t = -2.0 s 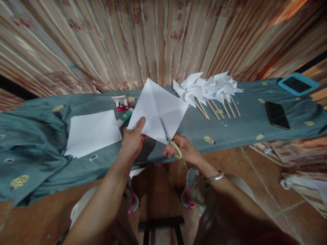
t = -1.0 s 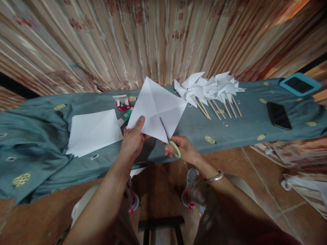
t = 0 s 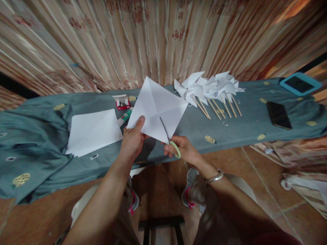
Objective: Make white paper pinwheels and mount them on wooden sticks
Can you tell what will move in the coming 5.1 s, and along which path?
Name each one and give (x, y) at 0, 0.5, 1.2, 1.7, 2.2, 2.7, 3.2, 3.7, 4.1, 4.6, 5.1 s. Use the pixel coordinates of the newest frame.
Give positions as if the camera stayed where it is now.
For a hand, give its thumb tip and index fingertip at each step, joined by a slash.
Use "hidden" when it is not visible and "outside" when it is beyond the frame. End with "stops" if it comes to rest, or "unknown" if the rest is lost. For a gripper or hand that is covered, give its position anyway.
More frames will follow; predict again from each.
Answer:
creased white paper square: (157, 112) (157, 112) (161, 133) (169, 115) (150, 114) (130, 103) (140, 105) (140, 105) (140, 106) (138, 104) (142, 103)
green-handled scissors: (170, 140) (170, 140) (197, 124) (193, 117) (174, 122) (166, 140) (166, 138) (165, 139) (166, 139) stops
left hand: (146, 117)/(145, 116) (145, 117)/(144, 117) (149, 128)/(148, 127) (142, 121)/(154, 121) (138, 115)/(138, 111) (117, 107)/(119, 102) (127, 107)/(127, 101) (128, 108)/(126, 101) (128, 108)/(127, 102) (128, 108)/(130, 103) (146, 116)/(145, 116)
right hand: (162, 149)/(164, 148) (161, 149)/(164, 148) (189, 129)/(185, 122) (179, 121)/(181, 119) (163, 124)/(166, 122) (159, 148)/(162, 149) (159, 146)/(162, 148) (158, 147)/(162, 148) (158, 146)/(161, 148) (159, 144)/(161, 147) (160, 143)/(162, 146)

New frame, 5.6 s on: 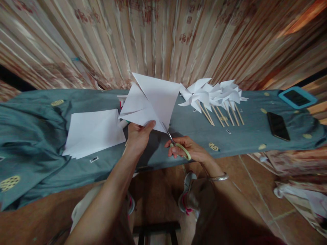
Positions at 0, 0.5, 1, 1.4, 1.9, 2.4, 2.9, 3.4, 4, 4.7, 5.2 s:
creased white paper square: (151, 104) (151, 105) (151, 105) (149, 104) (148, 104) (151, 106) (152, 107) (152, 107) (155, 108) (157, 110) (158, 111)
left hand: (156, 121)/(152, 117) (156, 122)/(151, 113) (156, 122)/(150, 114) (155, 121)/(149, 112) (154, 120)/(148, 112) (157, 123)/(152, 117) (158, 124)/(153, 115) (158, 124)/(153, 117) (160, 126)/(155, 119) (162, 127)/(157, 119) (163, 128)/(157, 122)

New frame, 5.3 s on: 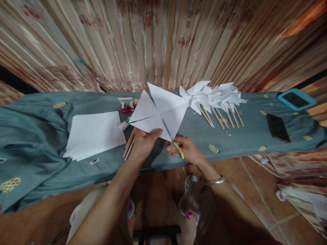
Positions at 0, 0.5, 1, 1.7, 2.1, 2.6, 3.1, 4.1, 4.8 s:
creased white paper square: (158, 113) (160, 114) (159, 116) (159, 116) (158, 117) (150, 116) (171, 137) (146, 110) (149, 111)
green-handled scissors: (173, 142) (173, 141) (173, 141) (173, 141) (173, 142) (189, 144) (200, 126) (182, 142) (175, 148)
left hand: (164, 130)/(158, 124) (164, 131)/(160, 127) (164, 131)/(159, 127) (164, 131)/(158, 127) (163, 131)/(158, 127) (153, 131)/(147, 119) (165, 146)/(165, 140) (133, 115)/(136, 109) (136, 113)/(140, 108)
right hand: (165, 152)/(167, 149) (165, 151)/(168, 149) (165, 150)/(169, 150) (165, 150)/(170, 150) (165, 151)/(169, 151) (183, 152)/(183, 152) (189, 130)/(187, 127) (179, 141)/(171, 144) (171, 155)/(167, 157)

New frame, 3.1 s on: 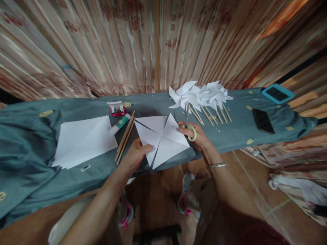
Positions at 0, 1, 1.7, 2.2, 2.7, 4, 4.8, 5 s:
creased white paper square: (161, 138) (135, 113) (138, 114) (140, 115) (139, 115) (137, 113) (142, 115) (141, 115)
green-handled scissors: (188, 125) (172, 142) (165, 149) stops
left hand: (155, 147)/(155, 141) (122, 119)/(125, 113) (124, 117)/(129, 111) (127, 117)/(132, 113) (126, 117)/(132, 112) (123, 118)/(128, 111) (129, 120)/(134, 114) (128, 119)/(134, 114)
right hand: (178, 130)/(176, 127) (167, 141)/(162, 145) (160, 155)/(158, 158) (159, 154)/(159, 158) (158, 157)/(160, 159) (156, 158)/(159, 156) stops

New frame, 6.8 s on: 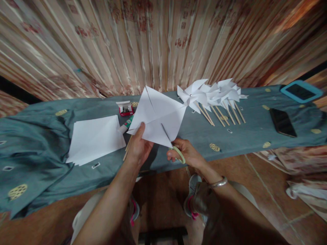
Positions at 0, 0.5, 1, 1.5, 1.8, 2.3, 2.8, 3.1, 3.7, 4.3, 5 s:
creased white paper square: (157, 118) (158, 119) (158, 118) (158, 118) (158, 118) (158, 119) (150, 120) (148, 123) (156, 136) stops
green-handled scissors: (173, 145) (173, 144) (172, 144) (172, 144) (172, 145) (172, 145) (189, 149) (198, 137) (187, 131) (188, 133) (193, 133)
green and white glue stick: (126, 126) (126, 126) (126, 126) (126, 126) (126, 126) (126, 126) (126, 126) (126, 126) (126, 126) (128, 123) (133, 119)
left hand: (145, 122)/(148, 117) (146, 122)/(149, 116) (145, 123)/(149, 117) (146, 122)/(149, 117) (146, 122)/(149, 117) (145, 122)/(149, 117) (143, 125)/(141, 117) (144, 131)/(138, 118) (151, 140)/(146, 131) (123, 131)/(126, 122) (131, 128)/(130, 122)
right hand: (164, 156)/(166, 149) (164, 155)/(167, 148) (163, 154)/(168, 149) (164, 154)/(168, 149) (163, 153)/(168, 150) (163, 154)/(168, 154) (185, 157)/(180, 154) (187, 142)/(189, 135) (189, 136)/(194, 127) (190, 137)/(193, 128) (183, 139)/(181, 133)

